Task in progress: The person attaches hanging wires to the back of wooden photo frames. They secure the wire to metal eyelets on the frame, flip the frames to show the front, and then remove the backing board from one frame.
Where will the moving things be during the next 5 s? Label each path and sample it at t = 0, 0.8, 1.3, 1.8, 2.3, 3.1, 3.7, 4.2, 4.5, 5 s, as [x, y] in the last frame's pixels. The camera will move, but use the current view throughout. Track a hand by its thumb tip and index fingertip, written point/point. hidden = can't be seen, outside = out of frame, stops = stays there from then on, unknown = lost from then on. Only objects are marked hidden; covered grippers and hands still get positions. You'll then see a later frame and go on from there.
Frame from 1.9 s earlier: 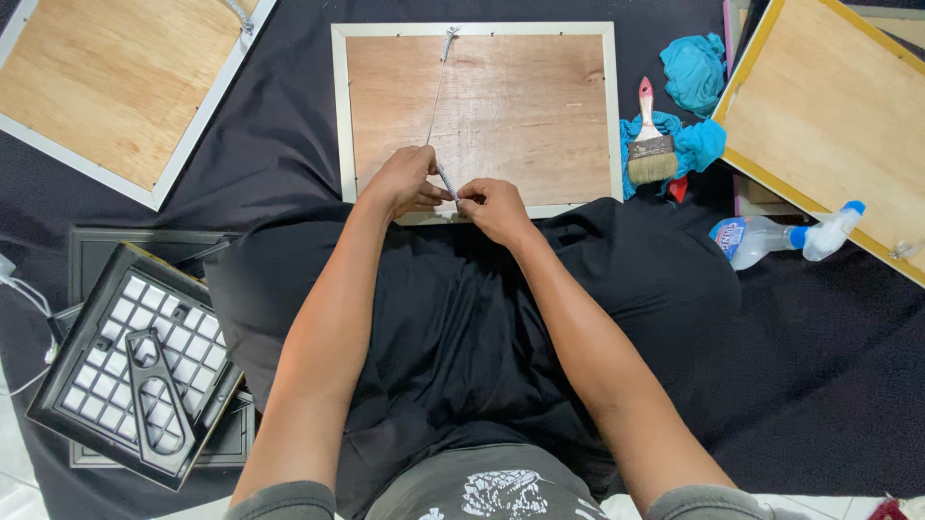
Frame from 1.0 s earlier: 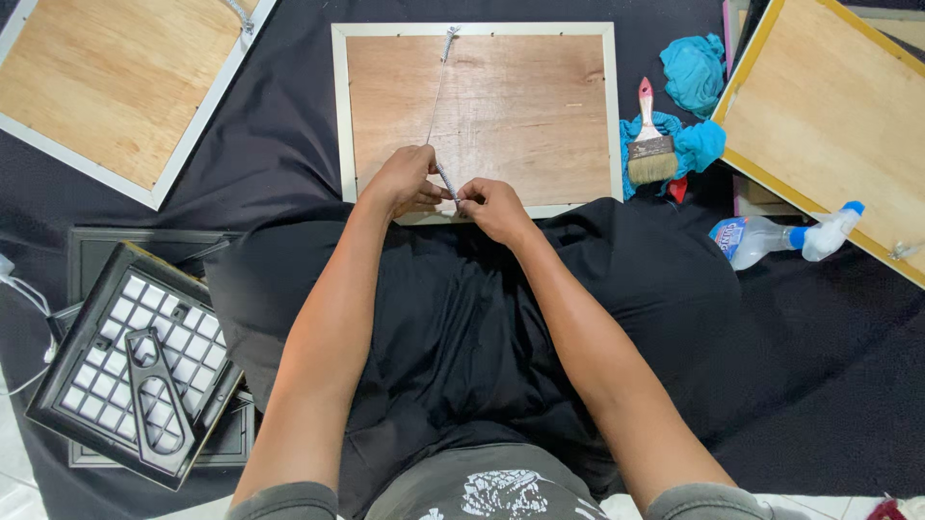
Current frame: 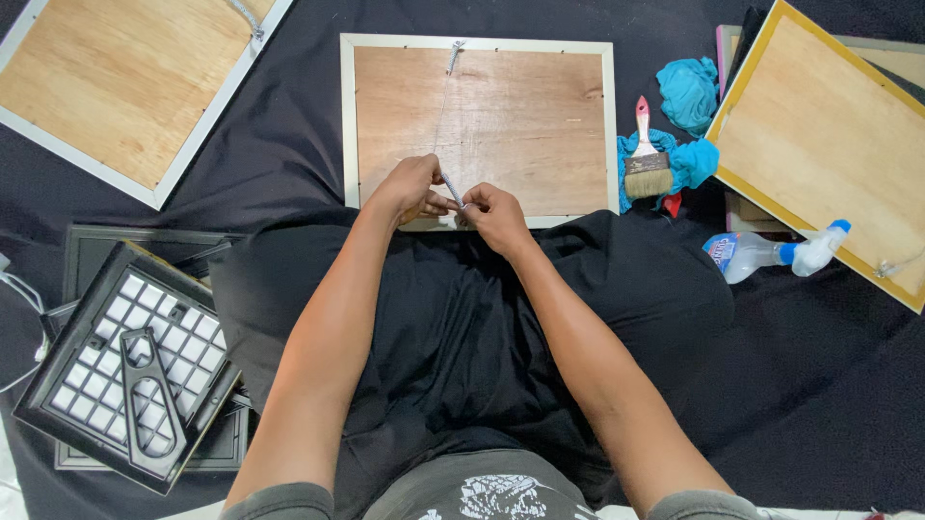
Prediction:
right hand: [464, 206]/[464, 205] [462, 214]/[462, 207] [464, 215]/[465, 210] [459, 221]/[465, 216] [462, 206]/[466, 207] [457, 199]/[462, 203] [460, 198]/[457, 188] [465, 196]/[460, 177] stops

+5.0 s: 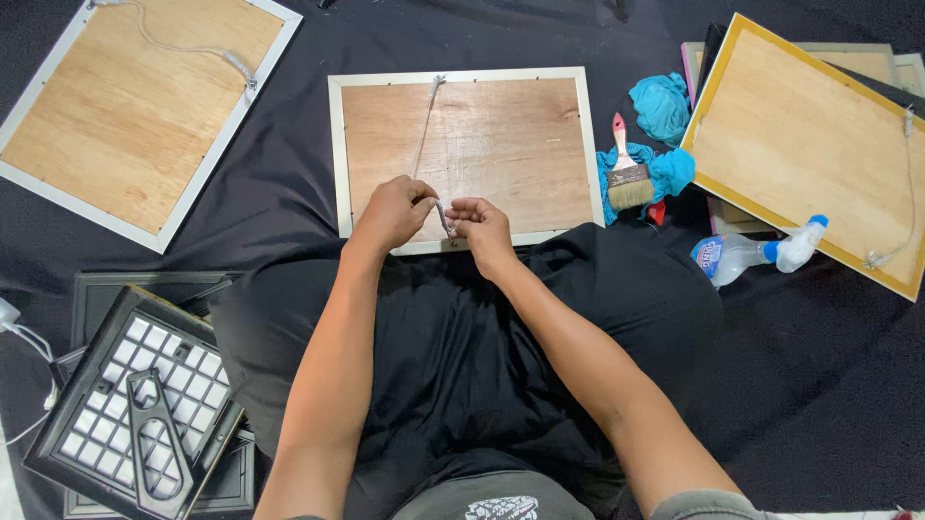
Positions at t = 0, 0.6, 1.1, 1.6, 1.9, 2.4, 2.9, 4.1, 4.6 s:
grey hanging cord: [415, 173] [418, 173] [422, 170] [423, 154] [421, 154] [416, 170] [416, 158] [418, 162] [402, 169]
left hand: [433, 200]/[433, 200] [427, 202]/[433, 194] [433, 197]/[441, 185] [425, 185]/[434, 172] [424, 180]/[432, 172] [443, 192]/[433, 200] [428, 174]/[423, 188] [417, 164]/[418, 185] [401, 161]/[389, 178]
right hand: [456, 224]/[452, 204] [434, 223]/[435, 199] [440, 211]/[437, 205] [438, 212]/[439, 204] [439, 214]/[440, 207] [443, 214]/[443, 208] [442, 222]/[445, 220] [433, 223]/[436, 222] [473, 200]/[477, 188]

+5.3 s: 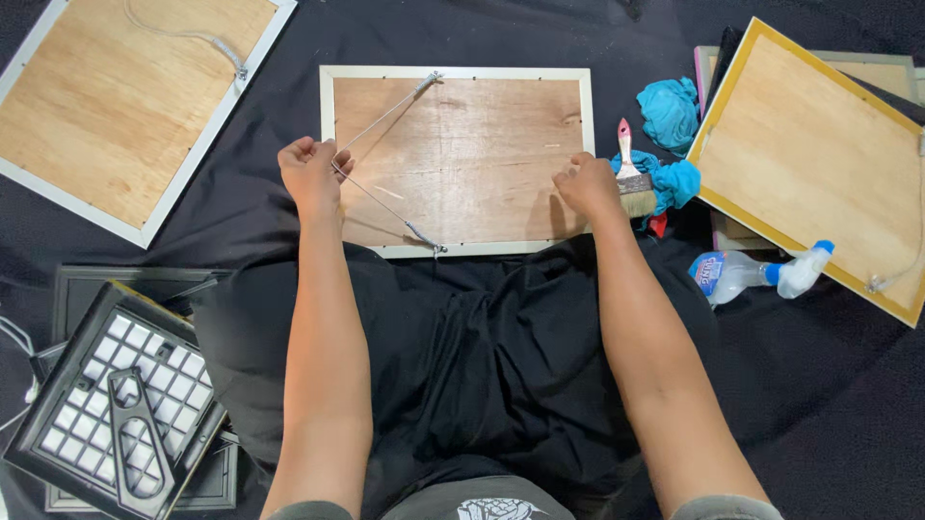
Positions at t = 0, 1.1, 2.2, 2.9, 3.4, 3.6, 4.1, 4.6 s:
white photo frame with tulip print: [458, 160] [466, 149] [477, 158] [454, 349] [442, 400] [389, 427] [321, 426] [283, 244]
grey hanging cord: [332, 159] [336, 154] [257, 185] [144, 390] [128, 405] [75, 440] [72, 387] [109, 165]
left hand: [331, 139]/[311, 136] [337, 152]/[331, 163] [241, 189]/[241, 176] [120, 407]/[99, 356] [110, 417]/[125, 379] outside/[61, 443] outside outside/[4, 312]
right hand: [556, 175]/[573, 158] [589, 148]/[590, 161] [717, 197]/[720, 143] [718, 385]/[727, 359] [664, 518]/[632, 494] [590, 493]/[563, 466] [545, 488]/[510, 396] [508, 211]/[507, 179]

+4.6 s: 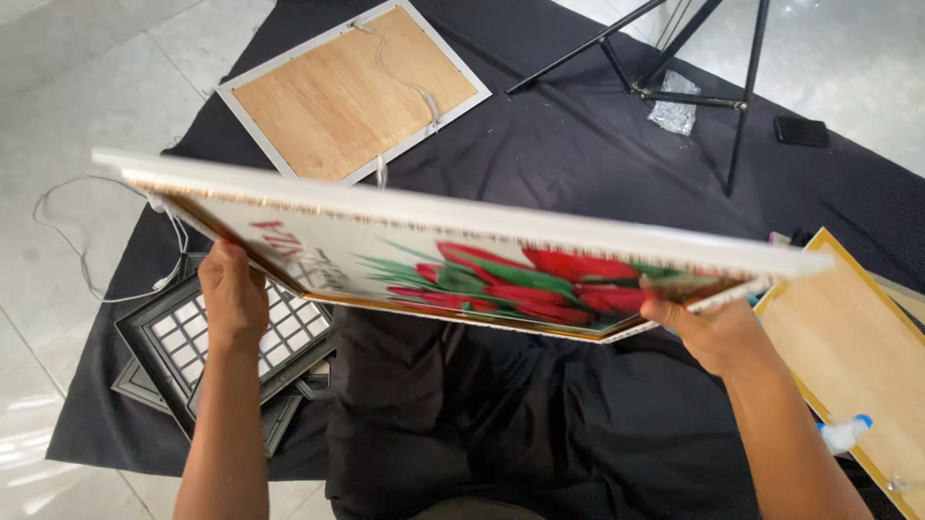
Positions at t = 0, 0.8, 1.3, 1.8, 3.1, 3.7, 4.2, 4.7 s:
white photo frame with tulip print: [462, 267] [386, 189] [335, 132] [328, 143] [331, 110] stops
yellow-backed photo frame: [856, 354] [856, 354] [856, 354] [856, 354] [856, 354] [856, 354] [855, 402] [838, 402]
pale plywood backing board: [856, 354] [856, 354] [856, 354] [856, 354] [856, 354] [856, 354] [854, 402] [838, 402]
left hand: [222, 253]/[258, 235] [248, 186]/[266, 201] [231, 120]/[244, 130] [240, 132]/[252, 136] [556, 265]/[556, 255] [806, 423]/[798, 408] [814, 351]/[780, 322] [784, 352]/[749, 331]
right hand: [648, 309]/[652, 287] [527, 174]/[530, 167] [475, 101]/[476, 93] [465, 90]/[470, 71] [690, 315]/[697, 298] [900, 516]/[879, 504] [889, 497]/[854, 493] outside

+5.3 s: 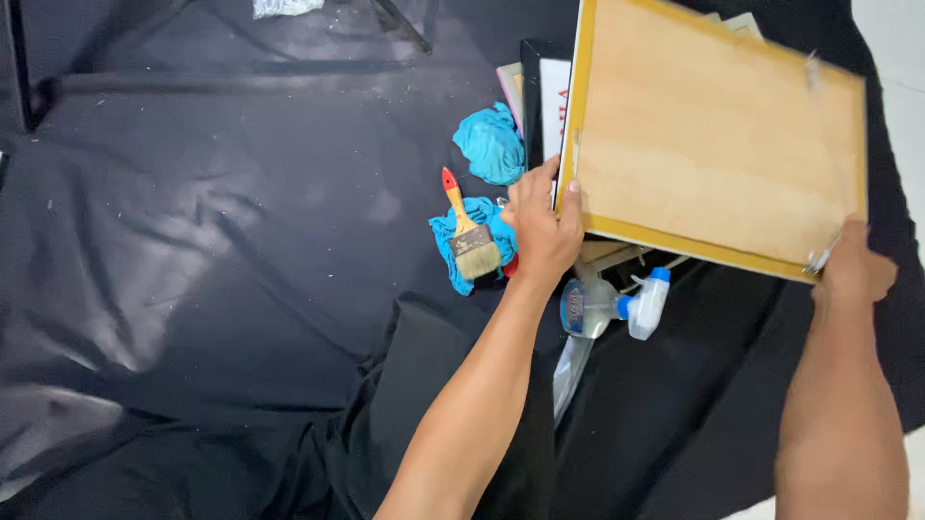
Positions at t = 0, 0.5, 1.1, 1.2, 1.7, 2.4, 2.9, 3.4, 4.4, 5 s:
yellow-backed photo frame: [718, 130] [635, 77] [250, 197] [270, 200] [260, 201] [258, 218] [250, 223] [245, 230] stops
pale plywood backing board: [718, 130] [635, 78] [247, 199] [267, 201] [257, 203] [254, 222] [244, 228] [242, 236] [240, 232] [236, 228]
left hand: [572, 186]/[557, 157] [397, 221]/[373, 205] [53, 364]/[44, 365] [72, 346]/[58, 351] [74, 331]/[55, 332] [88, 359]/[79, 339] [87, 363]/[114, 354] [223, 337]/[268, 325] [247, 340]/[270, 333] [226, 323]/[262, 317]
right hand: [858, 200]/[843, 226] [862, 123]/[856, 131] [407, 206]/[450, 214] [405, 205]/[454, 214] [385, 213]/[439, 213] [394, 261]/[427, 252] [385, 239]/[389, 237] [319, 312]/[311, 313] [345, 305]/[319, 317] [330, 283]/[317, 292]

